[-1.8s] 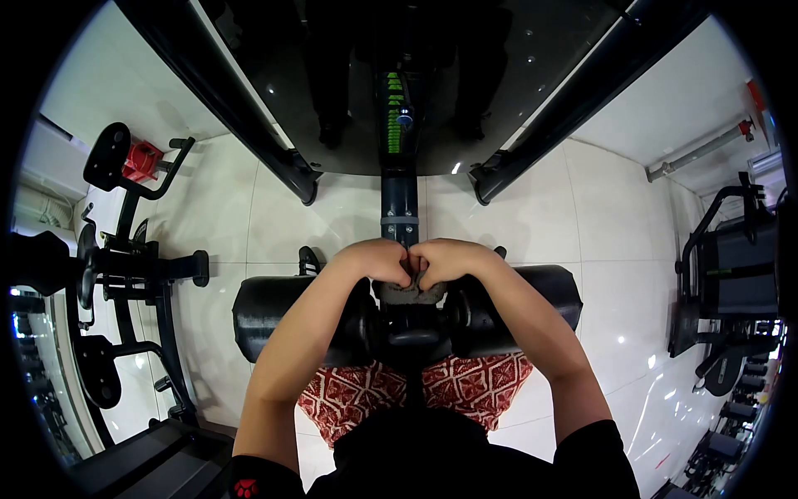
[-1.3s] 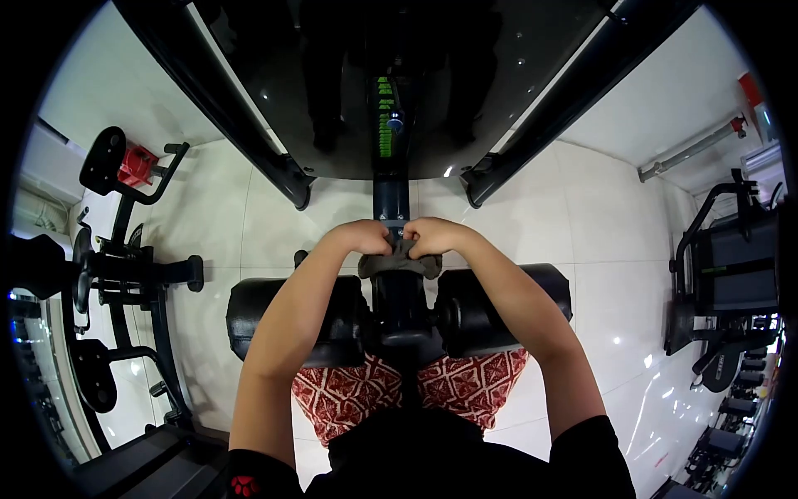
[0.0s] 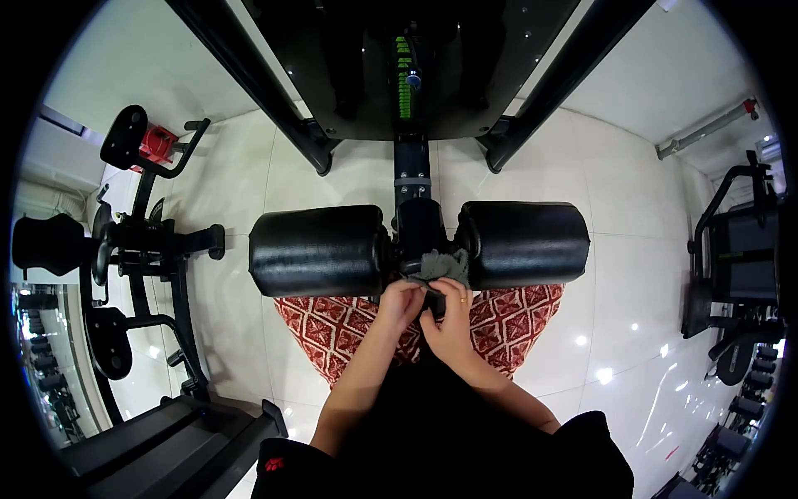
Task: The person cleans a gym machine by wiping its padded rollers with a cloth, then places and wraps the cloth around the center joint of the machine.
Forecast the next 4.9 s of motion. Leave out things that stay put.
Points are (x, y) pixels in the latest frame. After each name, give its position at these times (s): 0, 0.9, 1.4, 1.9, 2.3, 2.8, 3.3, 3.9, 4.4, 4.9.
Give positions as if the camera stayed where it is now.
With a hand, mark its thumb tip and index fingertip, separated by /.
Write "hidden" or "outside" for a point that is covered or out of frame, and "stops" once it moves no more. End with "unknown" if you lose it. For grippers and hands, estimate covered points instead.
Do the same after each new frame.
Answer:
gray cleaning cloth: (436, 268) (428, 277) (429, 278) (424, 281) (425, 282) (425, 285) (425, 282) (423, 291) (433, 285) (426, 288)
left hand: (414, 280)/(422, 269) (411, 296)/(421, 283) (400, 301)/(404, 279) (419, 297)/(426, 282) (412, 287)/(419, 273) (412, 298)/(417, 271) (401, 296)/(415, 274) (411, 287)/(418, 271) (427, 276)/(427, 273) (419, 287)/(425, 280)
right hand: (429, 310)/(432, 286) (418, 298)/(413, 282) (400, 301)/(397, 284) (428, 297)/(421, 289) (430, 303)/(431, 285) (442, 303)/(443, 291) (435, 316)/(430, 297) (429, 294)/(426, 277) (441, 302)/(439, 291) (434, 304)/(443, 297)

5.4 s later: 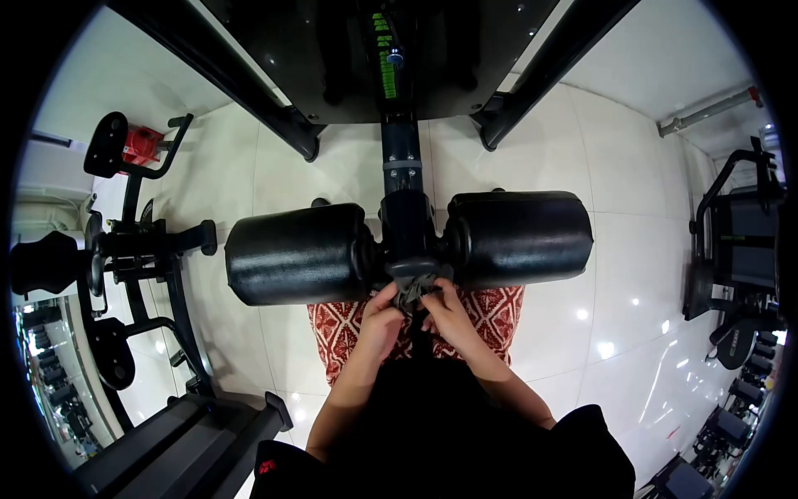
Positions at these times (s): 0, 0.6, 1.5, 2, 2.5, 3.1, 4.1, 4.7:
gray cleaning cloth: (414, 287) (406, 288) (401, 287) (396, 252) (397, 232) (407, 228) stops
left hand: (403, 316)/(413, 278) (396, 304)/(397, 283) (404, 282)/(407, 268) (411, 279)/(408, 263) (435, 269)/(429, 236) (433, 256)/(428, 234) (409, 239)/(402, 234) (427, 255)/(423, 240)
right hand: (426, 296)/(429, 287) (417, 304)/(416, 287) (405, 283)/(403, 270) (410, 267)/(407, 255) (411, 267)/(407, 236) (381, 289)/(380, 267) (388, 256)/(385, 239) (399, 256)/(394, 241)

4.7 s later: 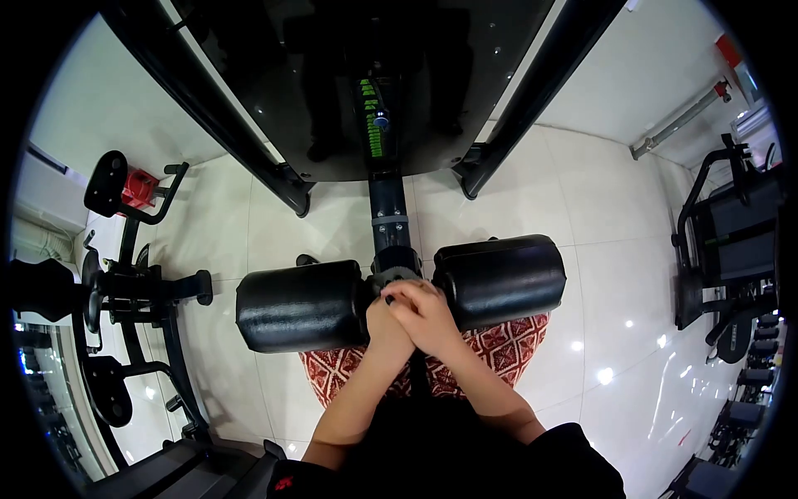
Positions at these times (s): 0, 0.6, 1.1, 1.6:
gray cleaning cloth: (398, 279) (385, 262) (397, 280) (387, 263)
left hand: (418, 303)/(413, 290) (411, 279)/(405, 279) (411, 293)/(407, 285) (412, 280)/(408, 279)
right hand: (393, 305)/(388, 292) (384, 271)/(382, 266) (393, 306)/(385, 293) (385, 272)/(384, 264)

